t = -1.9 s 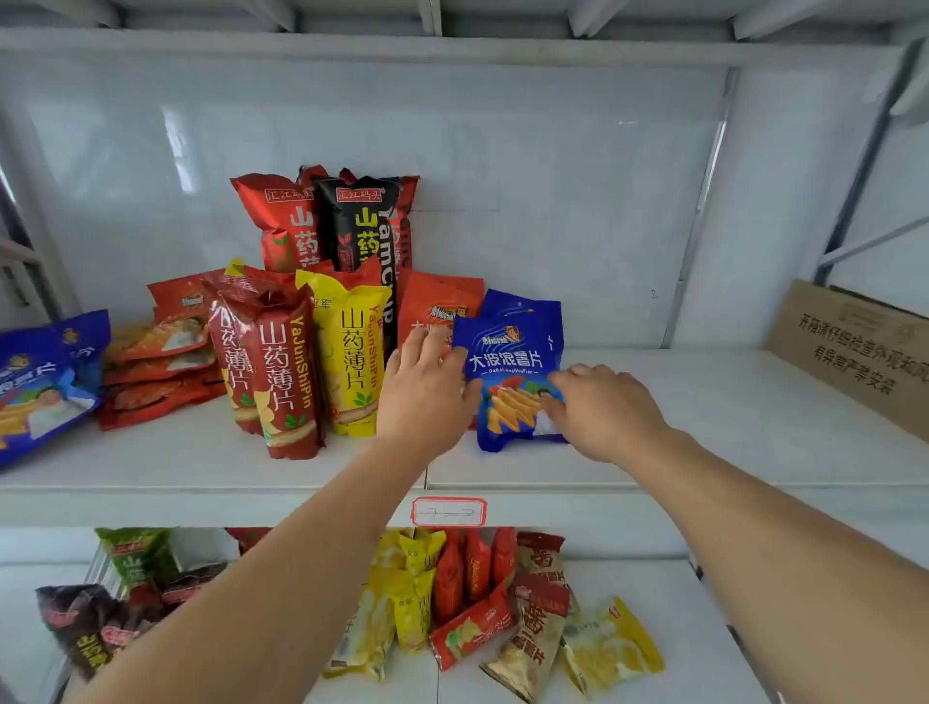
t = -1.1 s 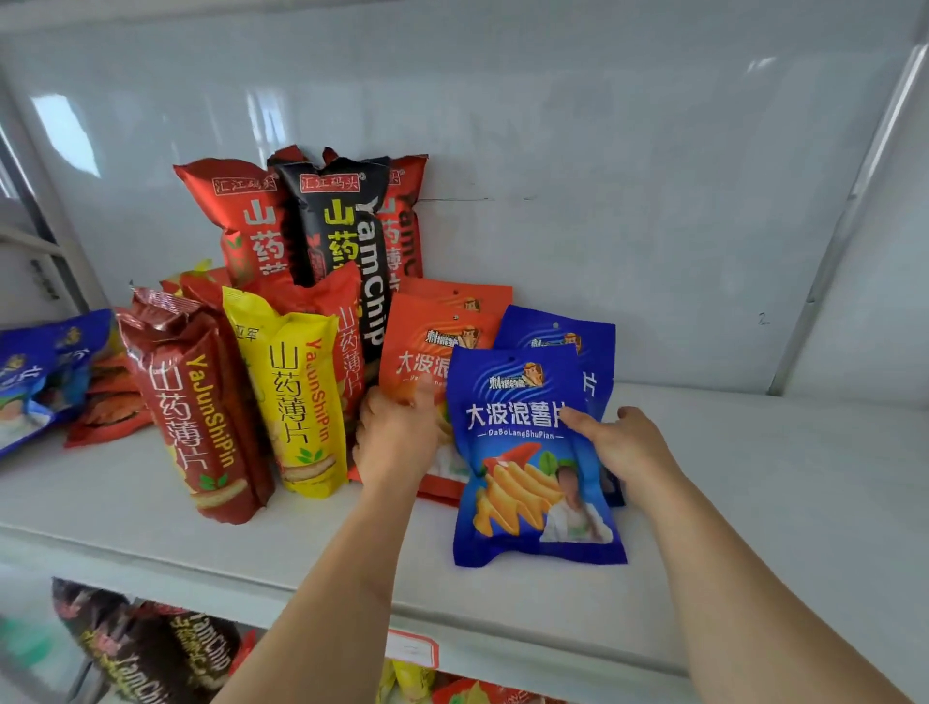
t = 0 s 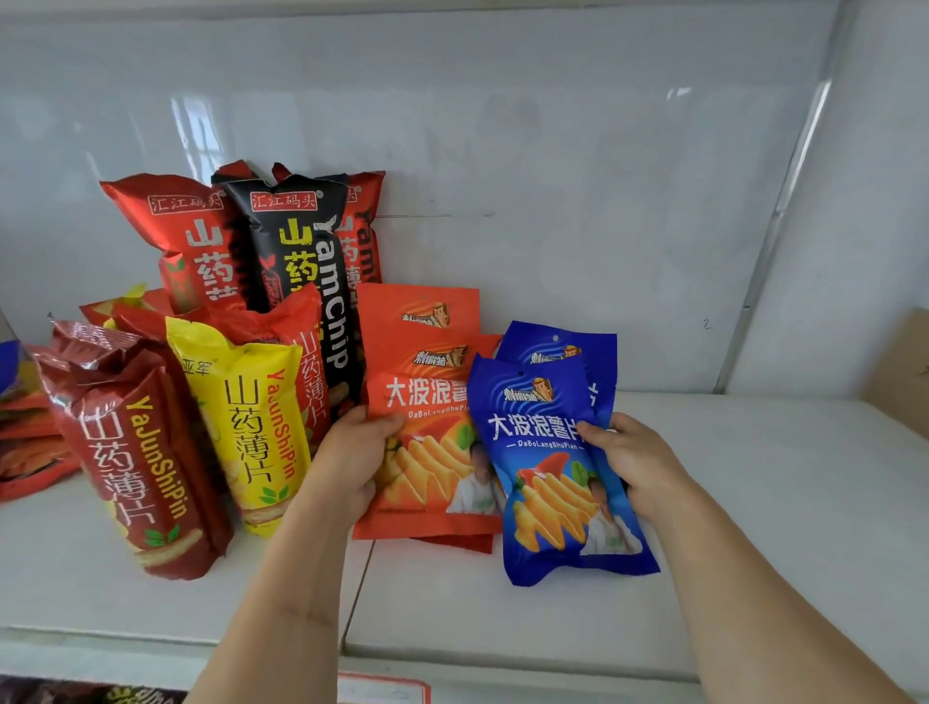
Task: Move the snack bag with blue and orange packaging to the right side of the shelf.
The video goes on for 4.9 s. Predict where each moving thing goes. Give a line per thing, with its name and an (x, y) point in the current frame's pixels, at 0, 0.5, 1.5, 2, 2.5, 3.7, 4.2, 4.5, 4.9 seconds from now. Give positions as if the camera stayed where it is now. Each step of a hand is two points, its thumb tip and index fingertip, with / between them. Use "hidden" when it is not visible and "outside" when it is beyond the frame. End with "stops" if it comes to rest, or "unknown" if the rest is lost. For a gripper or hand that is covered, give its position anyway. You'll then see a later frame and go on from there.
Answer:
orange wavy chip bags: (424, 421) (521, 417) (787, 430) (787, 470) (804, 434) stops
blue wavy chip bags: (557, 453) (675, 430) outside outside stops
blue wavy chip bags: (7, 363) (7, 363) (7, 363) (7, 363) (7, 363) (7, 363) outside outside outside
orange wavy chip bags: (26, 418) (26, 418) (26, 418) (26, 418) (26, 418) (26, 418) (26, 418) (59, 363) (103, 365)
left hand: (407, 412)/(406, 404) (494, 409)/(496, 400) (769, 423)/(756, 424) (753, 414)/(725, 400) (591, 526)/(588, 537) outside outside outside outside
right hand: (573, 416)/(578, 424) (704, 391)/(702, 402) outside/(917, 384) (842, 409)/(832, 403) (676, 497)/(670, 493) outside outside (25, 336)/(114, 336) (74, 327)/(139, 342)

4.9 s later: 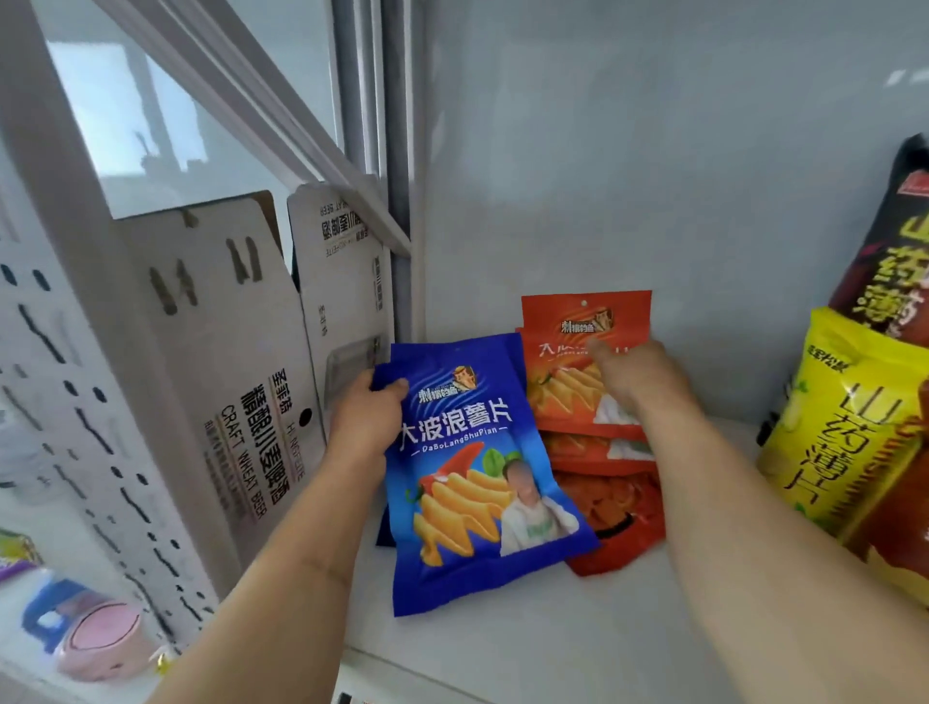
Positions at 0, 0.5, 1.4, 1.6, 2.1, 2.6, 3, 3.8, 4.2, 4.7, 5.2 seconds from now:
blue wavy chip bags: (472, 467) (468, 493) (447, 477) (452, 470) (454, 479) (410, 620) outside hidden hidden hidden outside
orange wavy chip bags: (584, 377) (590, 380) (583, 384) (583, 379) (598, 387) (678, 373) outside hidden hidden hidden outside
left hand: (402, 377)/(402, 380) (431, 412)/(430, 396) (420, 407)/(421, 408) (412, 397)/(417, 402) (417, 401)/(424, 403) (376, 479)/(393, 479) outside unknown
right hand: (586, 332)/(615, 352) (591, 352)/(606, 366) (560, 375)/(589, 383) (569, 360)/(594, 369) (584, 390)/(588, 389) (653, 396)/(665, 401) outside unknown

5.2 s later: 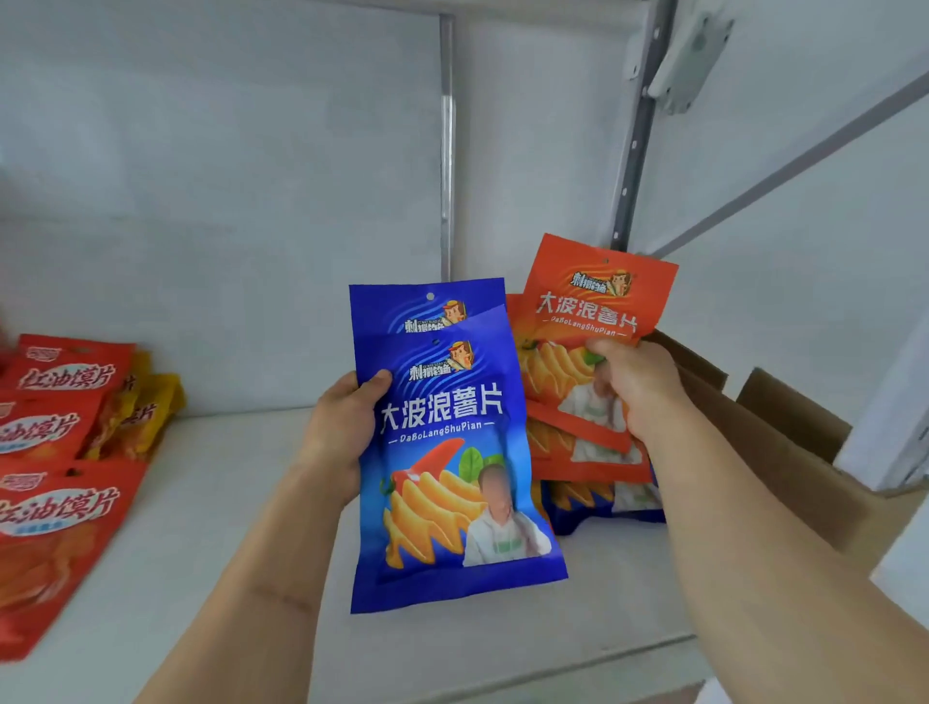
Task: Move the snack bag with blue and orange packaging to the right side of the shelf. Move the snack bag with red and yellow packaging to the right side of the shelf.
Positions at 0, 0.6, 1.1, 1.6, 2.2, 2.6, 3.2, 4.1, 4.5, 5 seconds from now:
blue wavy chip bags: (447, 447) (466, 399) (510, 381) (509, 383) (536, 401) stops
orange wavy chip bags: (584, 356) (558, 338) (566, 303) stops
small red snack packets: (51, 472) (51, 472) (51, 472) (51, 472) (51, 472) (51, 472) (47, 500) (75, 504) (77, 455) (107, 448)
left hand: (390, 369)/(397, 382) (413, 340)/(417, 350) (461, 336)/(453, 348) (430, 373)/(413, 367) (186, 544)/(174, 549) outside outside (5, 516)/outside outside (26, 442)/(22, 467)
right hand: (592, 356)/(592, 364) (562, 336)/(596, 314) (553, 369)/(576, 342) (523, 382)/(534, 357) (286, 493)/(284, 479) (18, 544)/(44, 525) (87, 429)/(166, 430) (134, 374)/(122, 427) (150, 374)/(153, 414) (159, 375)/(140, 416)

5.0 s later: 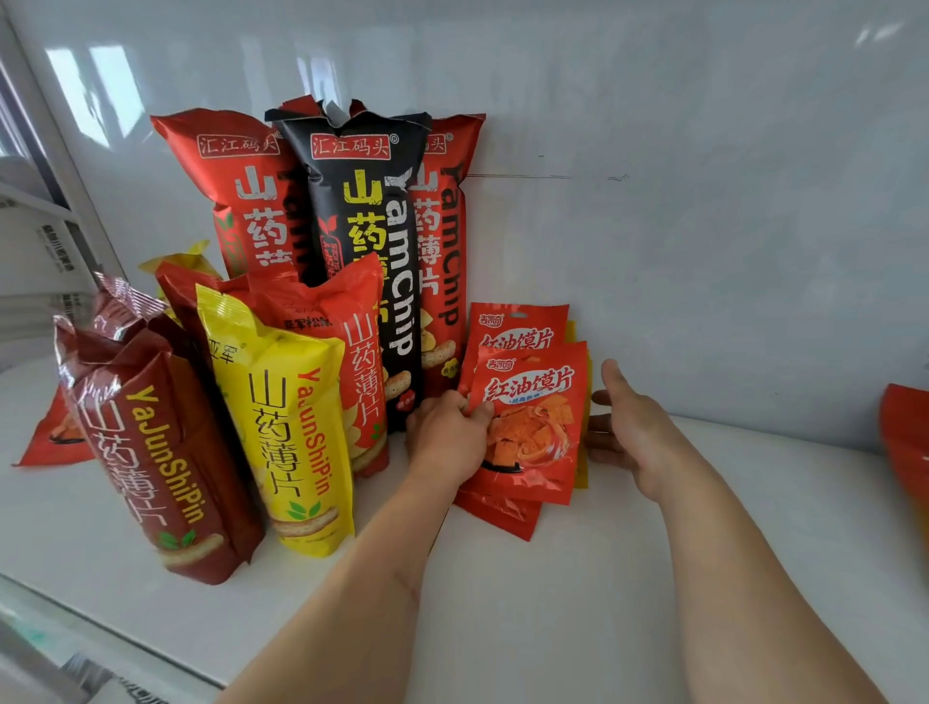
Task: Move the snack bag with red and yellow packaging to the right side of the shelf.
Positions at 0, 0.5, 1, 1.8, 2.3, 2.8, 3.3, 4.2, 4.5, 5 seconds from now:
small red snack packets: (523, 414) (503, 432) (488, 429) (506, 433) (641, 449) (717, 473) (716, 481) (771, 463) stops
small yellow snack packets: (582, 414) (576, 402) (559, 395) (583, 394) (773, 442) (807, 437) (799, 429) (822, 387) stops
left hand: (485, 396)/(471, 415) (461, 407)/(448, 408) (445, 417)/(460, 414) (469, 413)/(479, 407) (594, 418)/(617, 412) (686, 451)/(684, 448) (678, 444)/(623, 417) outside outside outside
right hand: (609, 359)/(581, 399) (584, 367)/(567, 414) (560, 384)/(565, 423) (567, 408)/(561, 401) (801, 442)/(784, 431) (844, 446)/(833, 454) (861, 421)/(846, 411) outside outside/(42, 673) (22, 451)/(70, 407)

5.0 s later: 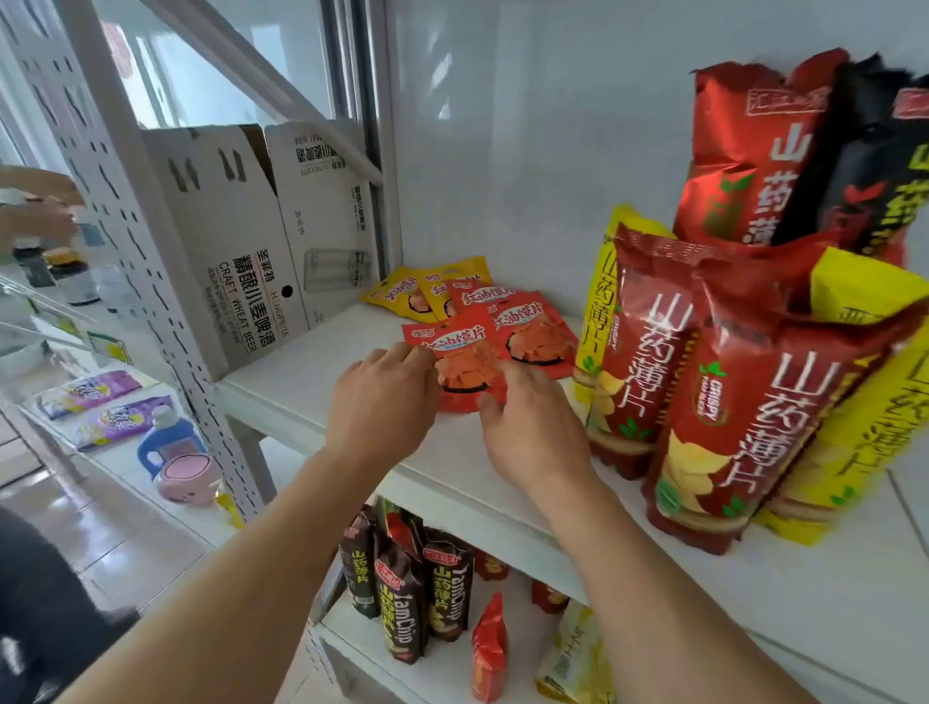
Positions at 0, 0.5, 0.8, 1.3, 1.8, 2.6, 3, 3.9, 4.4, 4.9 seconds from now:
small yellow snack packets: (428, 290) (428, 275) (436, 282) (436, 290) (429, 272) (424, 274) (425, 282) (294, 413) (372, 645) outside
small red snack packets: (491, 341) (471, 340) (477, 325) (503, 340) (484, 326) (487, 324) (497, 320) (472, 385) (703, 662) outside
left hand: (427, 370)/(420, 374) (402, 273)/(400, 265) (410, 273)/(400, 265) (414, 274)/(381, 283) (415, 253)/(401, 266) (417, 259)/(422, 261) (416, 263)/(420, 264) (280, 366)/(310, 370) (364, 554)/(404, 565) outside
right hand: (482, 386)/(496, 350) (444, 343)/(510, 335) (478, 316)/(528, 301) (494, 315)/(561, 318) (463, 301)/(497, 312) (482, 308)/(493, 309) (501, 298)/(518, 303) (478, 366)/(506, 373) (712, 673)/(735, 689) unknown

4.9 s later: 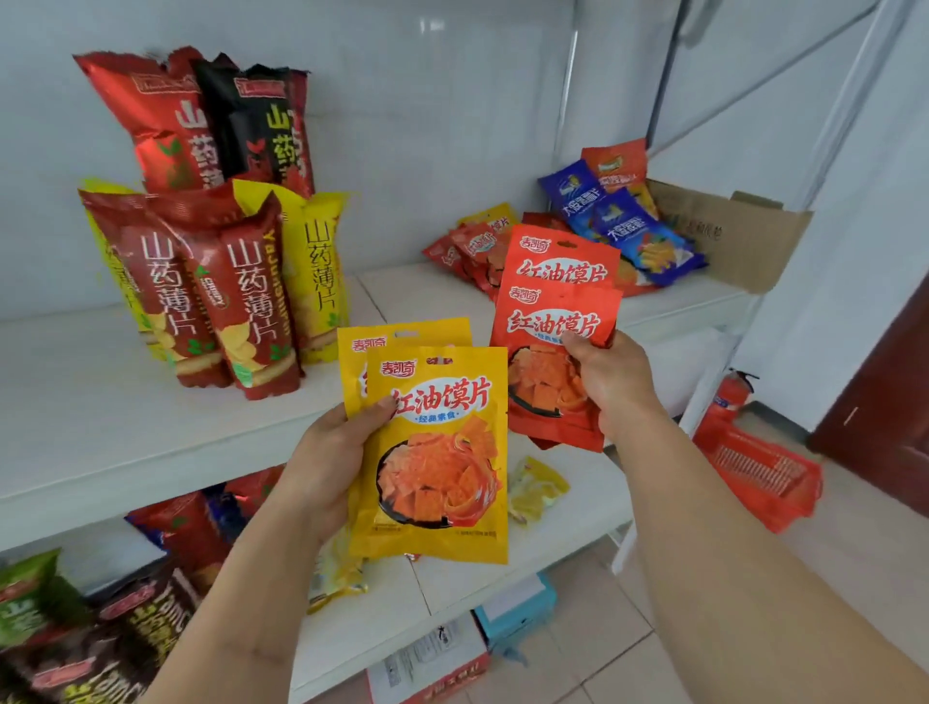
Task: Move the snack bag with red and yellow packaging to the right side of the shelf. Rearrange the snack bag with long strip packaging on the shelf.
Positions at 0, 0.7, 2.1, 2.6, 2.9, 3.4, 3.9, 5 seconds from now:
small yellow snack packets: (433, 443) (489, 292) (518, 274) (512, 272) (512, 272) (512, 272) (512, 272) hidden
small red snack packets: (555, 341) (560, 266) (562, 249) (549, 256) (549, 256) (549, 256) (549, 256) hidden
tall dark red yam chip bag: (247, 302) (247, 302) (247, 302) (247, 302) (247, 302) (262, 293) (264, 307) outside
tall yellow yam chip bag: (312, 273) (312, 273) (312, 273) (312, 273) (312, 273) (328, 264) (329, 268) outside
left hand: (398, 401)/(411, 399) (466, 269)/(468, 272) (482, 254)/(457, 252) (470, 269)/(456, 279) (409, 284)/(402, 287) (307, 321)/(211, 310) (313, 337)/(247, 331) outside
right hand: (566, 323)/(570, 327) (571, 240)/(577, 244) (547, 232)/(549, 227) (502, 244)/(496, 245) (445, 265)/(436, 262) (325, 302)/(341, 268) (321, 317)/(328, 295) outside

